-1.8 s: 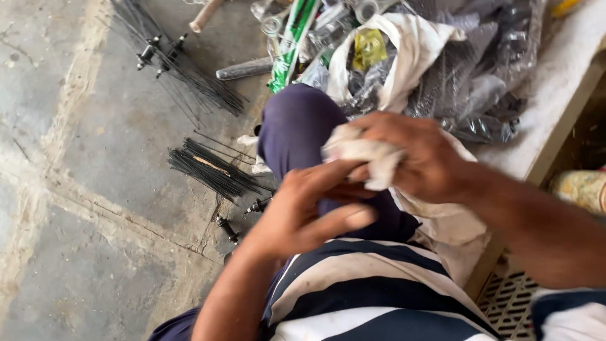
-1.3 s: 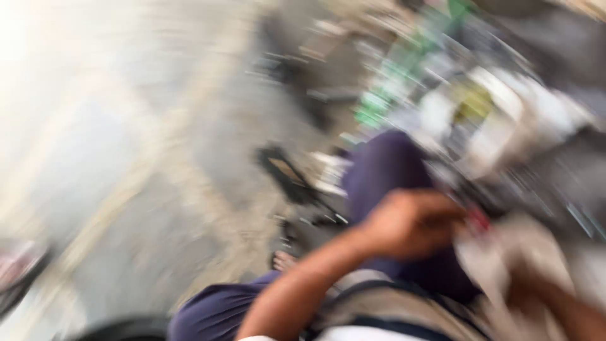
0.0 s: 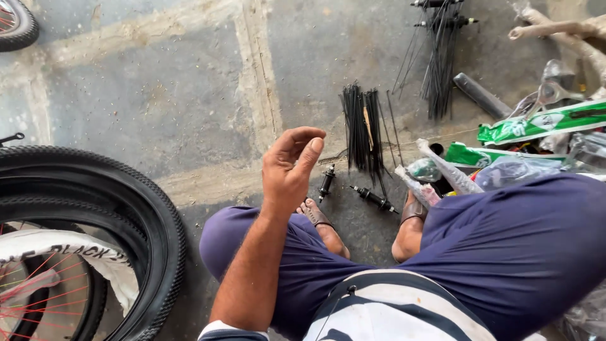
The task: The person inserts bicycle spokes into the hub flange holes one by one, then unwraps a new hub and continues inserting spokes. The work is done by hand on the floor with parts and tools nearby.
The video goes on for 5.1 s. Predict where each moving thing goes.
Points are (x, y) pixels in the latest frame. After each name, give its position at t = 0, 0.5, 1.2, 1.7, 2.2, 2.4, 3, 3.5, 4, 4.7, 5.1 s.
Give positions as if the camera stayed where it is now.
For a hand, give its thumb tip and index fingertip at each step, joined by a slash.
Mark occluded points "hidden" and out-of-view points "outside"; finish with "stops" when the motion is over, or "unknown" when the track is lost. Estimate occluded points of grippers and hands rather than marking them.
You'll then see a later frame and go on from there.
black bicycle hub: (327, 182) (328, 179) (331, 176) (324, 147) (288, 153) (294, 148) (307, 169) (321, 176) (311, 179) (311, 179) (313, 185)
bunch of black spokes: hidden hidden (360, 110) (405, 104) (426, 101) (422, 80) (456, 109) (512, 156) (427, 148) (408, 135) (339, 179)
left hand: (319, 143)/(320, 133) (345, 158)/(330, 149) (331, 181)/(326, 170) (332, 133)/(323, 132) (290, 146)/(288, 135) (294, 137)/(289, 125) (317, 154)/(318, 140) (328, 160)/(330, 145) (320, 162)/(321, 146) stops
right hand: (475, 179)/(479, 164) (374, 124)/(383, 120) (353, 124)/(359, 114) (401, 82)/(394, 81) (408, 87)/(405, 88) (409, 74)/(405, 80) (564, 116)/(542, 113) (520, 153)/(502, 149) (400, 153)/(398, 149) (375, 138)/(368, 139) (320, 161)/(326, 154)

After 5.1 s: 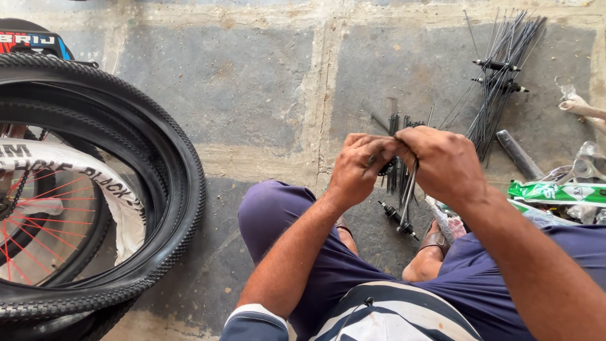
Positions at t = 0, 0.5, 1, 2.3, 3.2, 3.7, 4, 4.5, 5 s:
black bicycle hub: (386, 163) (366, 143) (369, 142) (372, 144) (375, 147) (380, 146) stops
bunch of black spokes: (409, 166) (446, 149) (403, 154) (447, 140) (447, 137) (438, 133) (451, 135) (423, 156) (453, 127)
left hand: (391, 151)/(396, 139) (367, 134)/(374, 123) (370, 133)/(376, 123) (375, 133)/(381, 125) (377, 136)/(384, 128) (381, 136)/(388, 129) stops
right hand: (398, 144)/(403, 141) (420, 150)/(413, 158) (383, 159)/(381, 149) (425, 138)/(418, 141) (421, 132)/(415, 136) (411, 131)/(407, 134) (429, 123)/(420, 128) (407, 128)/(406, 133) (424, 115)/(415, 120)

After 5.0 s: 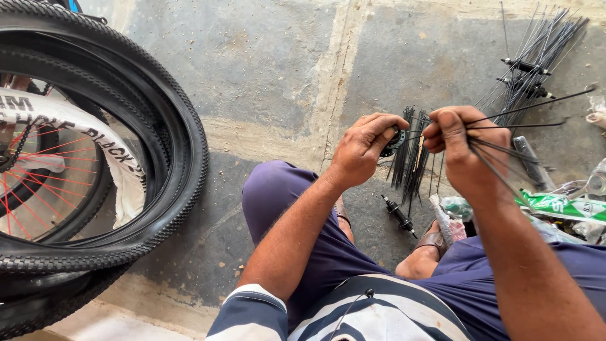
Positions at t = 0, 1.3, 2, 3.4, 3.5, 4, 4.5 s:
bunch of black spokes: (473, 129) (472, 116) (471, 111) (494, 149) (498, 149) (487, 133) (450, 132)
left hand: (394, 128)/(405, 124) (390, 132)/(404, 127) (384, 134)/(399, 132) (406, 139)/(402, 127) (406, 138)/(402, 127) (402, 133)/(399, 124) (401, 131)/(401, 120)
right hand: (445, 112)/(434, 116) (445, 108)/(434, 117) (443, 107)/(431, 114) (472, 144)/(463, 149) (475, 141)/(466, 148) (453, 129)/(449, 130) (437, 131)/(433, 127)

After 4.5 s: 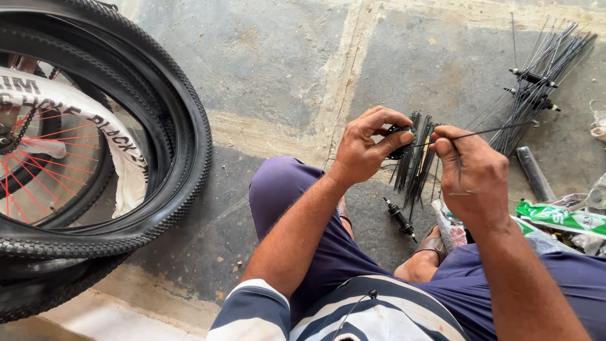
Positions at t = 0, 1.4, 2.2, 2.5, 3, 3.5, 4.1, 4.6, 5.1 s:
black bicycle hub: (399, 141) (393, 136) (393, 135) (396, 136) (395, 116) (395, 114) (398, 123) (398, 128) (401, 131)
bunch of black spokes: (459, 138) (454, 116) (459, 108) (410, 77) hidden hidden hidden hidden hidden
bunch of black spokes: hidden hidden hidden hidden hidden (419, 148) (442, 156) (516, 125) (520, 121)
left hand: (410, 135)/(411, 125) (403, 128)/(407, 119) (403, 125)/(408, 118) (401, 125)/(405, 115) (393, 120)/(400, 111) (393, 119)/(398, 111) (396, 117)/(405, 109) (402, 119)/(409, 113) (405, 121)/(412, 117)
right hand: (447, 137)/(443, 133) (458, 133)/(458, 125) (447, 102)/(439, 109) (436, 96)/(438, 102) (409, 166)/(416, 167) (408, 158)/(413, 153) (434, 165)/(431, 170) (489, 135)/(486, 133) (492, 110)/(481, 112)

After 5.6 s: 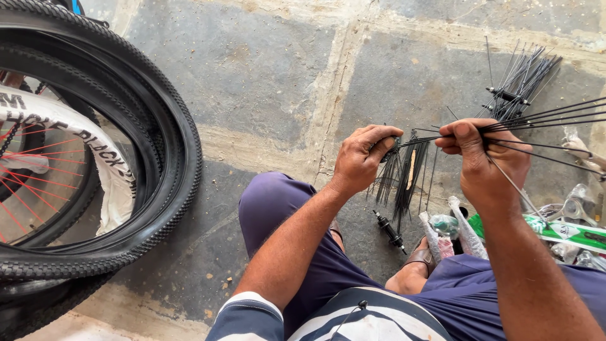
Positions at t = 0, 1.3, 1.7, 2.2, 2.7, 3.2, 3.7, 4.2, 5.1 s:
black bicycle hub: (389, 149) (393, 157) (391, 156) (393, 157) (388, 153) (391, 157) (391, 158) (395, 164) (391, 158)
bunch of black spokes: (492, 130) (458, 123) (469, 121) (454, 124) (466, 129) (445, 136) (429, 156) (438, 152) (517, 146)
left hand: (393, 140)/(399, 135) (397, 145)/(405, 141) (394, 142)/(402, 139) (393, 144)/(402, 140) (388, 141)/(398, 139) (391, 144)/(401, 142) (391, 145)/(401, 142) (399, 150)/(410, 145) (392, 171)/(394, 126)
right hand: (461, 125)/(452, 129) (431, 125)/(430, 121) (443, 121)/(435, 126) (431, 125)/(425, 128) (440, 126)/(433, 128) (420, 134)/(417, 135) (409, 145)/(409, 140) (411, 148)/(406, 156) (491, 138)/(471, 146)

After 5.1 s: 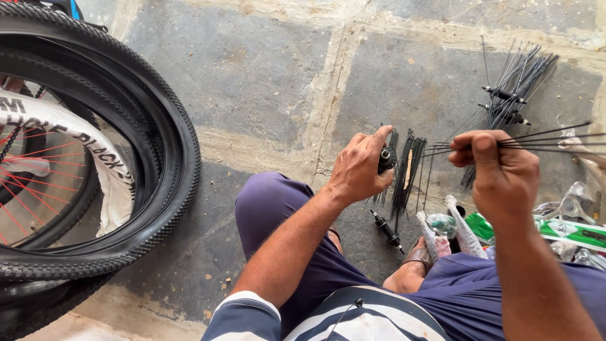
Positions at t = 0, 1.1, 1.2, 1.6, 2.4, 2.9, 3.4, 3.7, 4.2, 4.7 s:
black bicycle hub: (385, 157) (387, 162) (386, 163) (387, 163) (392, 170) (388, 165) (430, 148) (447, 147) (477, 126) (487, 122)
bunch of black spokes: (507, 143) (483, 137) (478, 136) (482, 146) (488, 167) (451, 142) hidden hidden hidden hidden
left hand: (387, 170)/(388, 126) (387, 176)/(394, 129) (388, 177)/(394, 129) (387, 176)/(398, 129) (384, 185)/(401, 129) (388, 182)/(392, 116) (440, 168)/(433, 81) (437, 184)/(409, 99) (418, 115)/(479, 156) (457, 100)/(501, 133)
right hand: (481, 135)/(462, 144) (450, 135)/(439, 142) (445, 134)/(434, 141) (396, 166)/(398, 160) (444, 160)/(432, 160) (444, 147)/(440, 143) (406, 171)/(407, 152) (466, 123)/(462, 123) (539, 95)/(529, 101) (535, 107)/(523, 108)

